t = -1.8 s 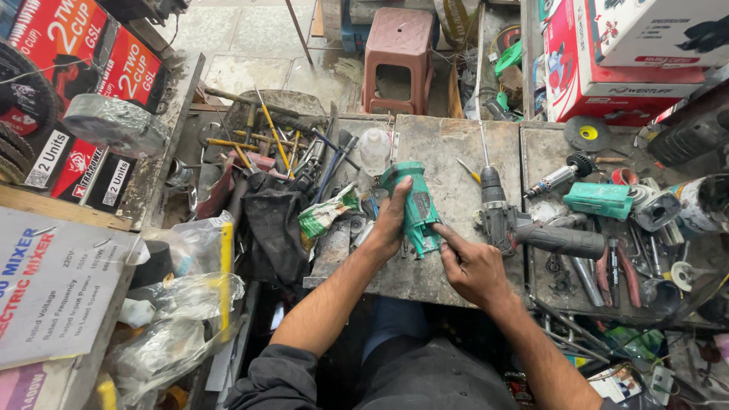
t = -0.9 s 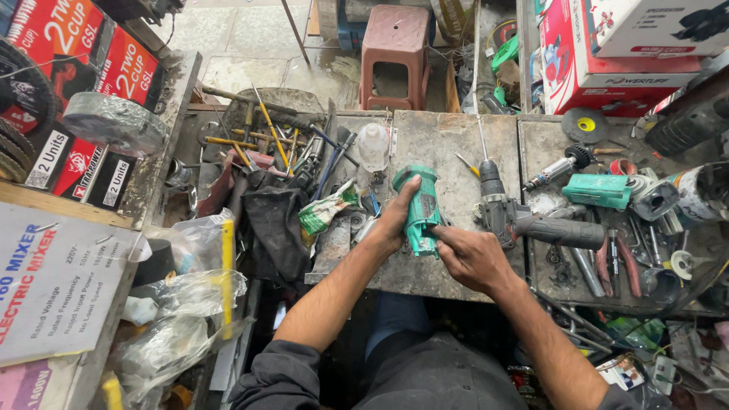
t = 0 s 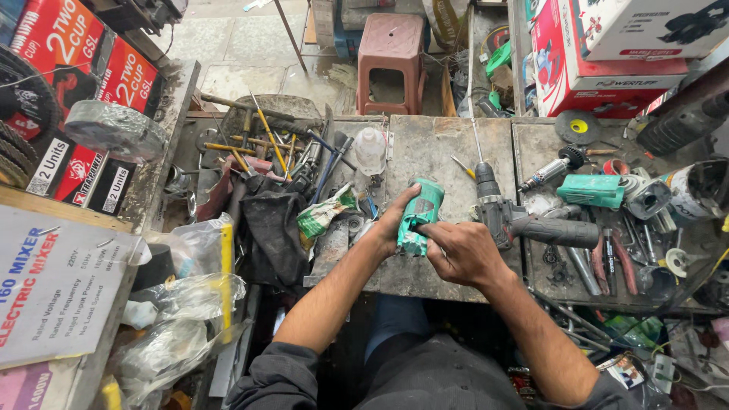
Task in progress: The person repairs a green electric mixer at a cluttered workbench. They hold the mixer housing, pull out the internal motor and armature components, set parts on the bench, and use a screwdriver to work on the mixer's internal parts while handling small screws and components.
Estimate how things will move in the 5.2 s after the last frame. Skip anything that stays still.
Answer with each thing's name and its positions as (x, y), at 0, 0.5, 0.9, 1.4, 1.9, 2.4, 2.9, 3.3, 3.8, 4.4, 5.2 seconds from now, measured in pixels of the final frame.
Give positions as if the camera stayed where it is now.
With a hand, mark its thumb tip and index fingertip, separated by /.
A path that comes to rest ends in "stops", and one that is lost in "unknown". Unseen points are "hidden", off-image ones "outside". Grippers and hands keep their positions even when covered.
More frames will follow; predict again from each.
green plastic motor housing: (419, 215) (418, 211) (418, 198) (450, 234) (457, 256) (463, 264) (464, 244) (465, 247) (463, 245) (455, 240) (443, 219)
left hand: (416, 185)/(435, 201) (414, 185)/(432, 199) (444, 225)/(435, 192) (456, 250)/(451, 204) (458, 261)/(458, 217) (457, 268)/(467, 228) (460, 248)/(459, 206) (457, 257)/(460, 216) (455, 259)/(457, 213) (454, 256)/(456, 208) (451, 230)/(433, 191)
right hand: (432, 245)/(423, 230) (425, 244)/(424, 231) (446, 248)/(441, 227) (453, 244)/(456, 234) (455, 239)/(458, 222) (446, 240)/(442, 217) (452, 271)/(455, 258) (447, 268)/(451, 246) (456, 251)/(451, 237) (479, 232)/(484, 242) (448, 244)/(446, 233)

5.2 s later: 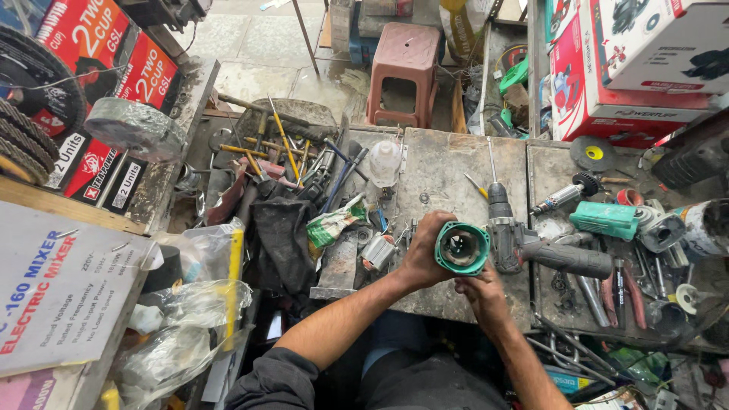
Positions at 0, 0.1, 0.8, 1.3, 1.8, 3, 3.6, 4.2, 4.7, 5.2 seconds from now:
left hand: (471, 263)/(456, 222) (470, 261)/(457, 223) (476, 269)/(457, 226) (476, 274)/(460, 228) (475, 272)/(464, 230) (476, 271)/(461, 227) (474, 277)/(463, 227) (475, 273)/(462, 223) (476, 267)/(463, 223) (478, 268)/(464, 221)
right hand: (463, 272)/(461, 261) (451, 272)/(458, 252) (454, 266)/(454, 256) (482, 259)/(471, 246) (480, 262)/(482, 270) (481, 253)/(475, 252) (481, 249)/(471, 247) (480, 242)/(467, 240) (479, 242)/(469, 239) (473, 249)/(469, 243)

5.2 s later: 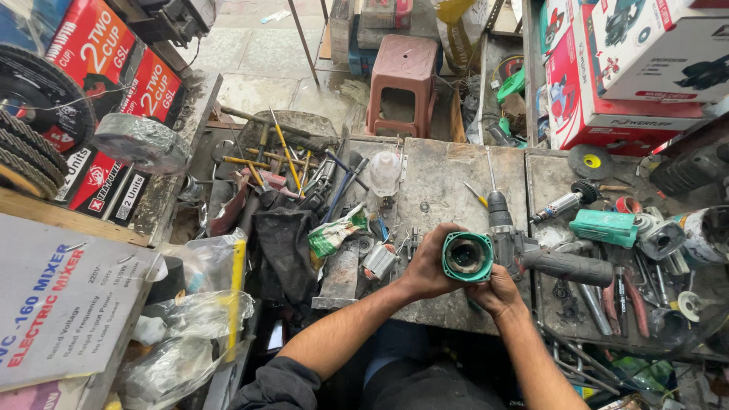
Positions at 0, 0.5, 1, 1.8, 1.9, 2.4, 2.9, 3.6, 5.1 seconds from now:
green plastic motor housing: (467, 257) (467, 254) (467, 255) (468, 256) (468, 256) (454, 236) (446, 215) (438, 206) (447, 214)
grey cordless drill: (525, 253) (525, 253) (525, 253) (525, 253) (525, 253) (525, 253) (527, 256) (515, 266) (501, 263)
left hand: (479, 278)/(465, 232) (479, 279)/(462, 233) (477, 279)/(460, 232) (475, 280)/(458, 230) (476, 280)/(458, 231) (476, 258)/(445, 218) (470, 233)/(437, 197) (458, 222)/(428, 190) (467, 229)/(440, 198)
right hand: (474, 258)/(470, 253) (475, 258)/(470, 254) (470, 261)/(468, 254) (470, 261)/(468, 252) (471, 262)/(467, 253) (498, 244)/(501, 232) (484, 243)/(516, 206) (475, 245)/(501, 216) (658, 274)/(663, 271)

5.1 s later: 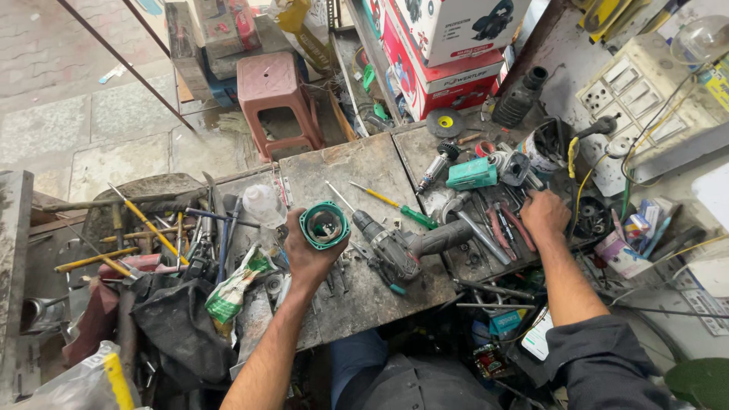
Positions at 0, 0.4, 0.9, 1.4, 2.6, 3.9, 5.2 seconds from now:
screwdriver with green handle and yellow shaft: (396, 206) (396, 206) (396, 206) (391, 202) (329, 249) (316, 248) (313, 250)
right hand: (524, 196)/(527, 192) (513, 198)/(515, 195) (512, 196)/(520, 191) (407, 217)/(411, 205) (340, 265)/(354, 249) (322, 266)/(341, 252) (319, 266)/(335, 254)

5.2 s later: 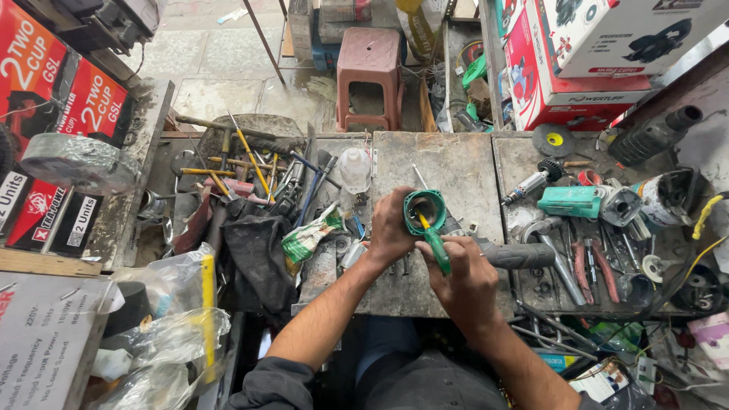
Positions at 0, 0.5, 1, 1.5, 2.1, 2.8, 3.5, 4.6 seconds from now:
green plastic motor housing: (424, 212) (423, 212) (418, 206) (411, 200) (391, 207) (394, 206) (403, 208) (412, 215)
screwdriver with green handle and yellow shaft: (431, 233) (433, 231) (511, 242) (505, 206) (486, 205) (476, 204) (463, 196) (463, 196)
left hand: (432, 221)/(414, 193) (436, 224)/(414, 194) (431, 217)/(408, 188) (433, 218)/(403, 184) (374, 179)/(394, 181) (376, 178)/(400, 183) (408, 193)/(385, 186) (414, 194)/(402, 182)
right hand: (420, 250)/(445, 244) (428, 249)/(451, 237) (524, 268)/(574, 274) (505, 224)/(524, 227) (489, 224)/(495, 222) (467, 219)/(476, 213) (403, 240)/(423, 203) (413, 194)/(386, 191)

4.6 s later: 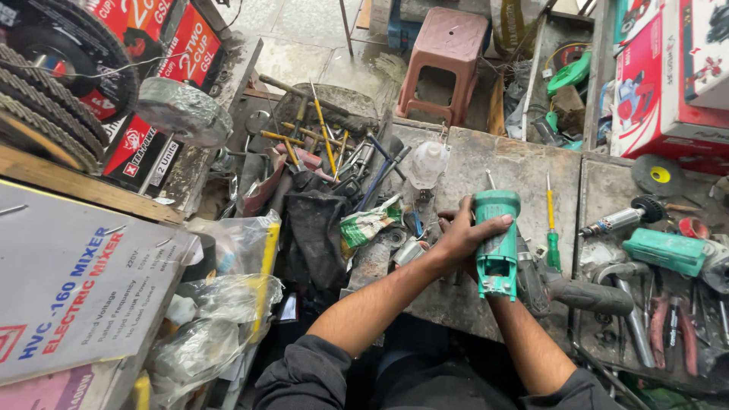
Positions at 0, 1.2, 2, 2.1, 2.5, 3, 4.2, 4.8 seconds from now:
green plastic motor housing: (496, 241) (461, 208) (460, 213) (461, 212) (462, 214) (465, 216) (464, 216) (468, 221)
small thin wire piece: hidden (523, 241) (509, 244) (510, 244) (509, 242) (509, 245) (539, 251) (511, 244)
left hand: (506, 221)/(488, 201) (452, 183)/(467, 189) (457, 190)/(435, 184) (456, 192)/(433, 185) (457, 192)/(433, 181) (462, 192)/(455, 185) (461, 194)/(444, 181) (467, 195)/(461, 193)
right hand: (495, 215)/(462, 204) (524, 250)/(523, 239) (510, 253)/(513, 241) (510, 253)/(513, 240) (509, 246)/(511, 235) (513, 259)/(513, 240) (541, 257)/(542, 245) (524, 257)/(523, 245)

